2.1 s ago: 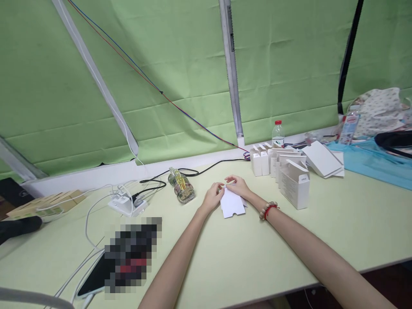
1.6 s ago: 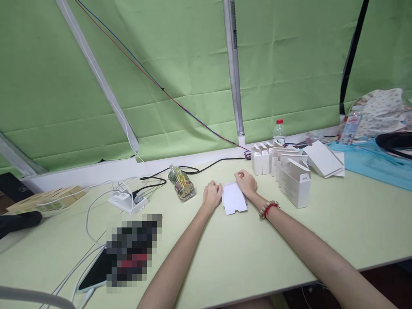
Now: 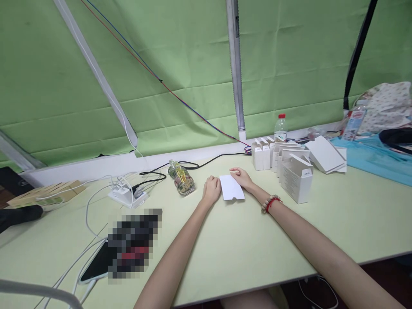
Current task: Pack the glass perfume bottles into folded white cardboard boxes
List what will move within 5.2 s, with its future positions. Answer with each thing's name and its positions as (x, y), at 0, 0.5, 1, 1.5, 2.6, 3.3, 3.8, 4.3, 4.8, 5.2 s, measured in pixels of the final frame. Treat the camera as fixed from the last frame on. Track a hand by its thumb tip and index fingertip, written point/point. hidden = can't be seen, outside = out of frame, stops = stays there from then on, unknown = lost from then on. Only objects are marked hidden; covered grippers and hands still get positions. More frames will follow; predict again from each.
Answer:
left hand: (218, 179)/(220, 187) (218, 180)/(221, 181) (215, 185)/(219, 183) (217, 175)/(219, 183) (214, 173)/(214, 178) (215, 175)/(218, 177) (216, 177)/(219, 179) (221, 180)/(220, 178) (222, 180)/(220, 178) (222, 180)/(219, 181)

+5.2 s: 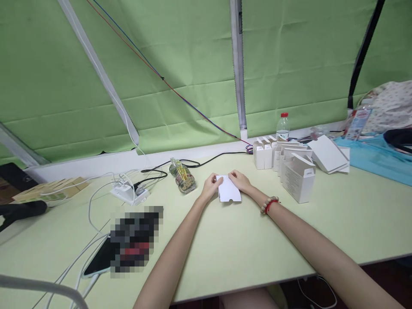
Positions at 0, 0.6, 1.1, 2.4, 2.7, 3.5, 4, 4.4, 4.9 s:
white notched cardboard insert: (229, 189) (230, 189) (229, 191) (234, 193) stops
white carton with green picture: (259, 155) (259, 155) (259, 155) (259, 155) (259, 155) (256, 155) (250, 155) (236, 162) (228, 166)
left hand: (223, 179)/(220, 180) (223, 179)/(224, 176) (222, 179)/(224, 179) (224, 179)/(226, 182) stops
right hand: (230, 175)/(229, 178) (229, 175)/(227, 179) (230, 175)/(227, 178) (250, 169)/(251, 162) (251, 168)/(252, 160) (248, 171)/(248, 163) (247, 171)/(246, 165) (245, 170)/(246, 169) (237, 177)/(235, 166)

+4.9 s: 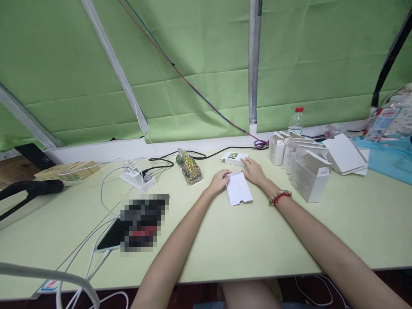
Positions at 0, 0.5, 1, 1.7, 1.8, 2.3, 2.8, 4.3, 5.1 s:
white notched cardboard insert: (239, 189) (234, 191) (231, 194) (235, 196) (235, 195) (235, 195) (235, 195) (225, 196) (237, 166)
left hand: (227, 178)/(233, 176) (226, 178)/(233, 177) (227, 178)/(231, 179) (227, 171)/(227, 177) (227, 173)/(229, 177) (225, 169)/(225, 168) (224, 168)/(223, 168) (219, 165)/(223, 164) (234, 173)/(232, 169)
right hand: (243, 171)/(241, 160) (243, 169)/(244, 164) (239, 172)/(243, 162) (243, 166)/(248, 157) (242, 168)/(247, 157) (246, 159)/(246, 159) (249, 159)/(244, 164) (237, 194)/(237, 187) (249, 167)/(248, 169)

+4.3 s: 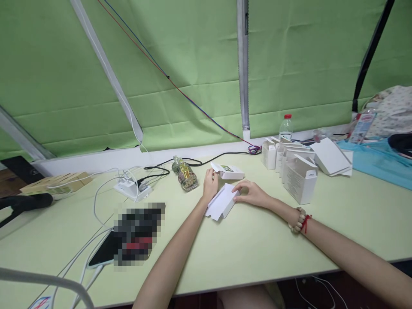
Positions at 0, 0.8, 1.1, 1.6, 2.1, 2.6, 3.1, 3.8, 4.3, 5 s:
white notched cardboard insert: (222, 203) (233, 172) (234, 171) (235, 170) (243, 171) (246, 168) (243, 169) (248, 174) stops
white carton with green picture: (230, 173) (224, 170) (222, 169) (222, 169) (222, 169) (222, 169) (222, 169) (222, 169) (222, 169) (229, 168)
left hand: (215, 171)/(219, 170) (229, 179)/(228, 175) (232, 180)/(229, 174) (233, 180)/(229, 172) (234, 182)/(236, 170) (234, 181)/(235, 169) (231, 179)/(229, 164) (232, 181)/(236, 173) (230, 182)/(227, 172) (221, 179)/(223, 166)
right hand: (234, 200)/(233, 193) (244, 173)/(243, 175) (243, 178)/(239, 176) (238, 186)/(242, 169) (238, 181)/(248, 164) (251, 170)/(259, 163) (248, 172)/(254, 165) (247, 170)/(258, 164) (250, 167)/(258, 166) (259, 163)/(253, 175)

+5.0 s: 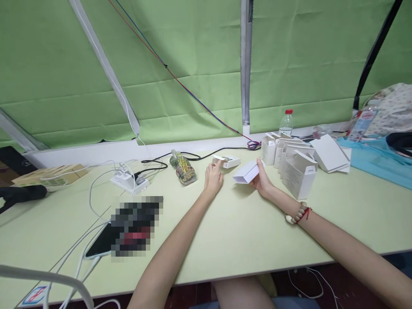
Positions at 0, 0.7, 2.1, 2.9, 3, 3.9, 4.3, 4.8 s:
white carton with green picture: (228, 162) (229, 164) (222, 170) stops
left hand: (219, 174)/(221, 161) (218, 174)/(218, 168) (225, 171)/(227, 170) (226, 172)/(227, 170) (225, 171)/(227, 169) (228, 183)/(235, 167) (223, 180)/(230, 168) (222, 180)/(231, 173)
right hand: (258, 158)/(252, 170) (251, 160)/(245, 173) (251, 163)/(246, 171) (243, 167)/(248, 165) (244, 166)/(251, 164) (241, 172)/(251, 166) stops

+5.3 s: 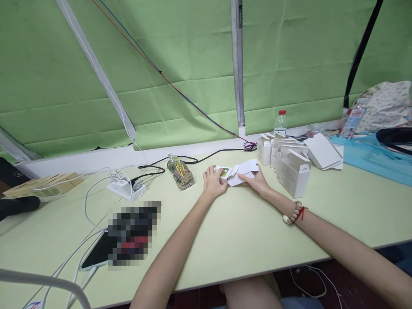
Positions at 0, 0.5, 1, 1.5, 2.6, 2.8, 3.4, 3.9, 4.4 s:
white notched cardboard insert: (243, 173) (243, 171) (245, 170) (250, 166) (249, 164) (247, 164) (235, 159) stops
white carton with green picture: (221, 172) (221, 172) (224, 172) (228, 173) (232, 175) (231, 174) (235, 179) stops
left hand: (223, 182)/(224, 173) (223, 182)/(221, 170) (222, 182)/(224, 171) (228, 183)/(228, 169) (231, 180)/(231, 171) (230, 181)/(230, 171) (228, 177)/(225, 184) (228, 179)/(222, 162) (227, 178)/(228, 166)
right hand: (238, 174)/(248, 166) (239, 174)/(249, 164) (241, 173)/(252, 161) (246, 166)/(253, 163) (244, 167)/(253, 158) (243, 169)/(251, 159) (239, 174)/(248, 154) (239, 175)/(238, 165) (238, 175)/(237, 165)

